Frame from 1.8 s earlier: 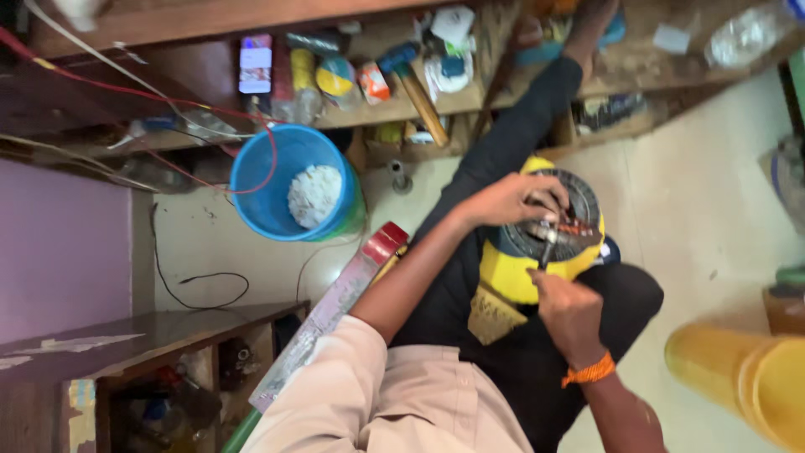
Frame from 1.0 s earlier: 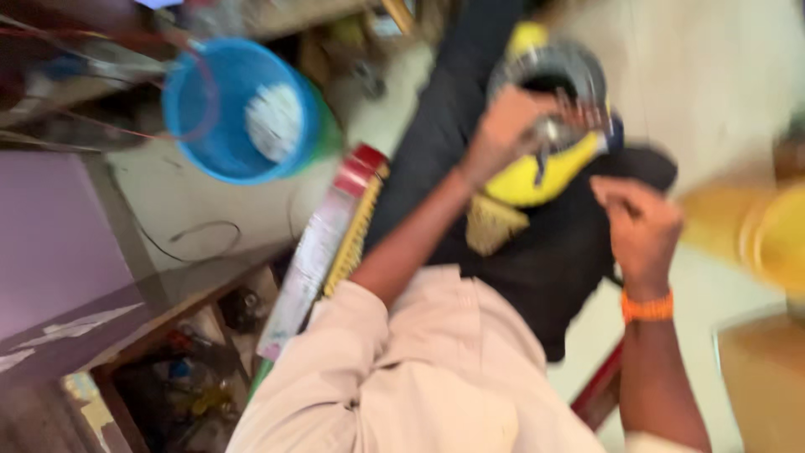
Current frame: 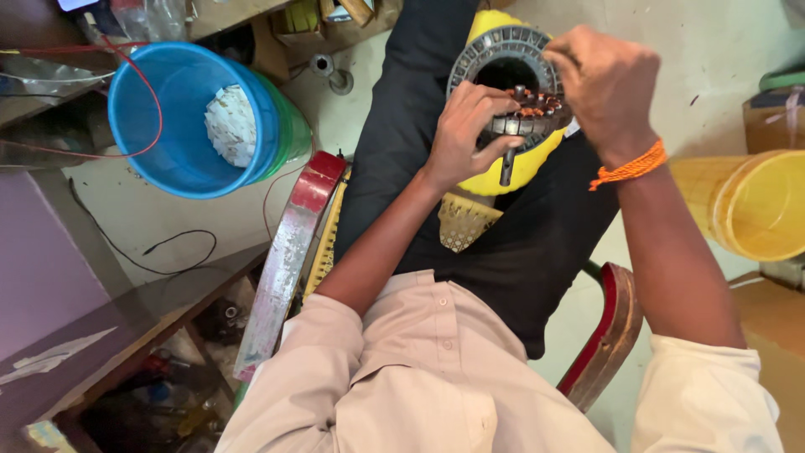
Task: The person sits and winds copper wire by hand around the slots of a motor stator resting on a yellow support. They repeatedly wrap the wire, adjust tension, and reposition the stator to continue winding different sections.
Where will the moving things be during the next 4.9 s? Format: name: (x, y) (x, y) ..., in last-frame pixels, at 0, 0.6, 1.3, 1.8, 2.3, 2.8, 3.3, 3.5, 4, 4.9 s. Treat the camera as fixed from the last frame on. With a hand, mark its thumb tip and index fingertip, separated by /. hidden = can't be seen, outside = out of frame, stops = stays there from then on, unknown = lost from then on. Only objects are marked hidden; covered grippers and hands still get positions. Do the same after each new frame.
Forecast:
thin copper wire strand: (548, 65) (544, 84) (521, 152) (567, 132) (559, 82) (545, 78) (524, 139) (516, 142) (533, 165) (520, 174)
left hand: (524, 141)/(514, 104) (535, 98)/(532, 11) (520, 109)/(536, 73) (525, 134)/(524, 103) (527, 137)/(525, 104) (542, 90)/outside (511, 101)/(523, 95) (513, 116)/(524, 80) (521, 137)/(530, 91) (538, 117)/(528, 91)
right hand: (553, 57)/(558, 54) (555, 79)/(557, 70) (522, 161)/(528, 159) (574, 134)/(582, 132) (566, 70)/(573, 66) (546, 66)/(556, 60) (527, 146)/(534, 141) (519, 150)/(523, 143) (538, 171)/(540, 166) (526, 178)/(527, 173)

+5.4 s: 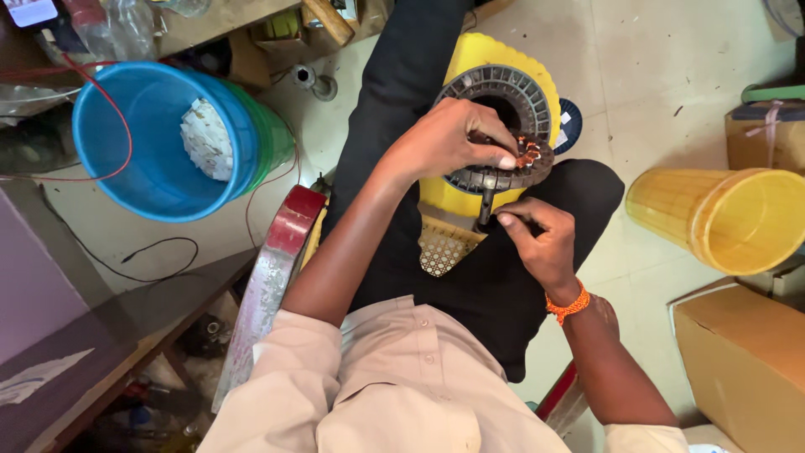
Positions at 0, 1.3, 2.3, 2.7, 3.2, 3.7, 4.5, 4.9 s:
thin copper wire strand: (497, 210) (509, 193) (539, 155) (537, 174) (526, 129) (542, 136) (518, 100) (511, 170)
left hand: (511, 167)/(519, 150) (522, 145)/(517, 111) (513, 172)/(505, 147) (513, 171)/(504, 149) (513, 170)/(505, 142) (509, 172)/(501, 144) (525, 126)/(502, 35) (507, 135)/(520, 64)
right hand: (503, 214)/(501, 212) (523, 210)/(513, 203) (548, 153)/(556, 149) (547, 177)/(549, 178) (532, 115)/(532, 111) (550, 130)/(559, 124) (515, 89)/(528, 83) (518, 176)/(525, 173)

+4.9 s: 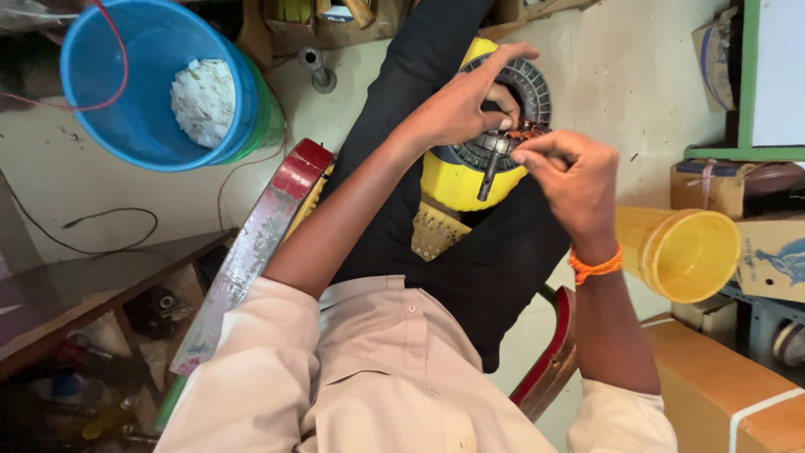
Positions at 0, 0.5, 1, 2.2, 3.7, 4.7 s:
thin copper wire strand: (513, 148) (497, 167) (502, 157) (544, 178) (516, 154) (550, 172)
left hand: (508, 123)/(531, 55) (505, 165)/(522, 99) (532, 134)/(537, 48) (507, 155)/(522, 123) (507, 134)/(515, 127) (494, 159)/(509, 134)
right hand: (519, 154)/(525, 153) (495, 173)/(500, 167) (503, 163)/(511, 160) (550, 180)/(555, 179) (520, 161)/(522, 154) (558, 171)/(570, 174)

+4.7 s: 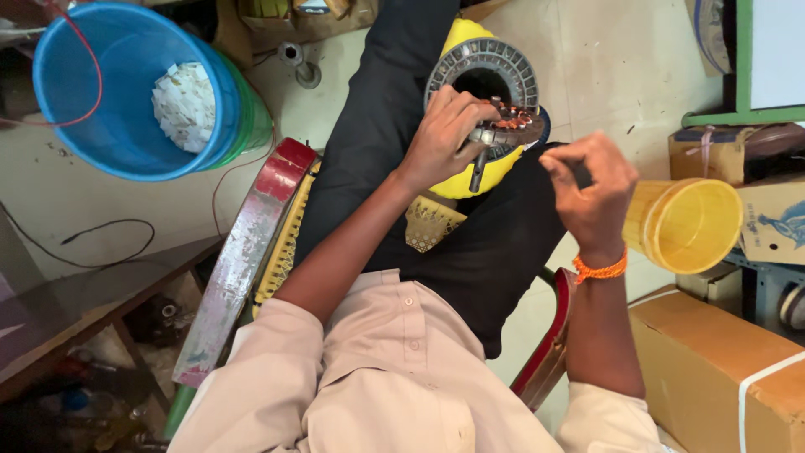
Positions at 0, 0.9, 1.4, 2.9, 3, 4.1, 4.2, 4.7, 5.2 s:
thin copper wire strand: (537, 154) (504, 97) (507, 75) (470, 159) (478, 163) (531, 89) (519, 81) (508, 106) (480, 160)
left hand: (481, 144)/(493, 117) (482, 146)/(485, 117) (508, 114)/(488, 34) (486, 116)/(498, 93) (488, 142)/(504, 94) (487, 147)/(486, 112) (493, 143)/(487, 109) (500, 107)/(506, 103) (491, 111)/(501, 104)
right hand: (545, 153)/(557, 154) (501, 81)/(515, 75) (506, 66)/(520, 58) (475, 173)/(475, 168) (481, 172)/(483, 176) (538, 83)/(542, 84) (526, 73)/(532, 70) (512, 93)/(522, 90) (480, 170)/(485, 167)

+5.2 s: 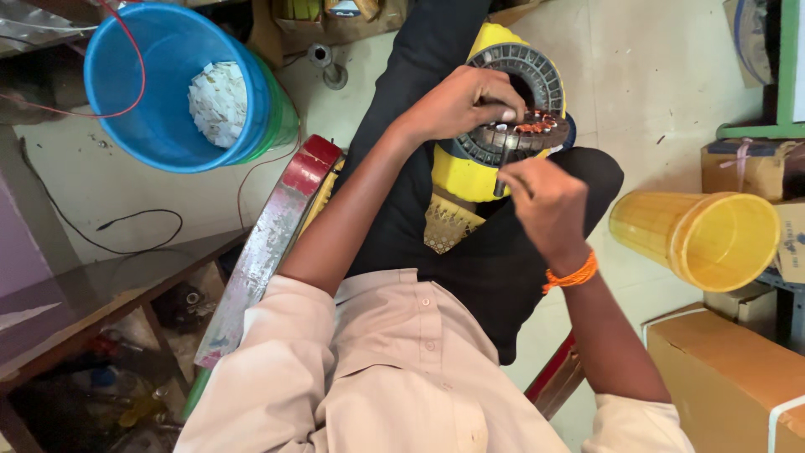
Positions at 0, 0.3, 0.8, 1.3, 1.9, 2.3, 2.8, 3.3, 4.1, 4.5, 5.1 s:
thin copper wire strand: (502, 165) (521, 188) (546, 126) (528, 98) (515, 141) (506, 180) (560, 158) (567, 93) (528, 131) (517, 158) (516, 169)
left hand: (515, 117)/(525, 109) (518, 168)/(527, 122) (511, 152)/(514, 121) (523, 145)/(512, 111) (511, 122)/(521, 115) (519, 136)/(524, 110) (512, 140)/(523, 111) (514, 143)/(518, 116) (521, 118)/(530, 110) (525, 116)/(533, 108) (527, 134)/(535, 108)
right hand: (501, 175)/(507, 172) (528, 189)/(529, 188) (552, 125)/(560, 125) (531, 87)/(546, 86) (521, 146)/(534, 140) (505, 185)/(513, 186) (570, 163)/(575, 161) (575, 85)/(583, 83) (534, 135)/(543, 130) (520, 164)/(528, 161) (518, 180)/(515, 174)

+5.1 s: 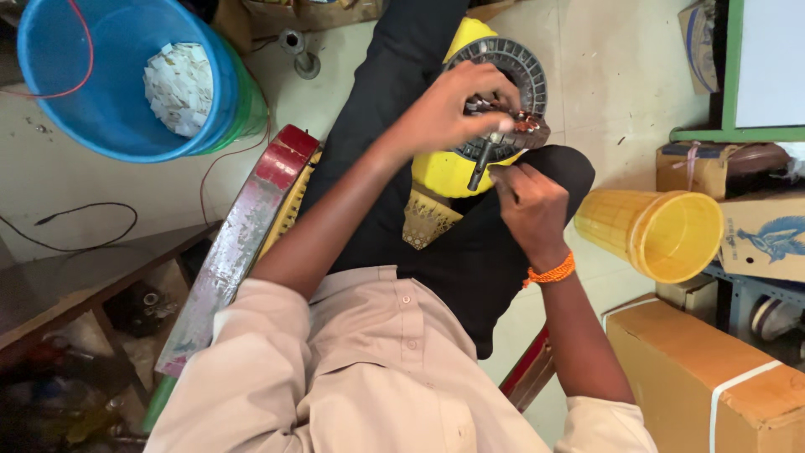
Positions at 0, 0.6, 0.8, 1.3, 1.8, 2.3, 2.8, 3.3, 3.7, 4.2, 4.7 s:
thin copper wire strand: (493, 165) (538, 137) (533, 113) (539, 111) (528, 81) (501, 133) (480, 174) (539, 149) (546, 91) (524, 86) (495, 139)
left hand: (505, 130)/(513, 104) (490, 140)/(501, 113) (491, 139)/(501, 111) (492, 144)/(503, 114) (526, 113)/(513, 91) (497, 114)/(507, 107) (507, 137)/(515, 106) (491, 140)/(498, 113) (493, 145)/(496, 115) (516, 110)/(523, 100) (492, 112)/(503, 107)
right hand: (495, 176)/(492, 170) (548, 143)/(552, 143) (544, 113)/(548, 106) (550, 106)/(559, 110) (535, 68)/(544, 65) (506, 137)/(517, 134) (483, 177)/(487, 176) (545, 155)/(552, 153) (556, 80)/(565, 82) (528, 71)/(539, 67) (496, 145)/(505, 142)

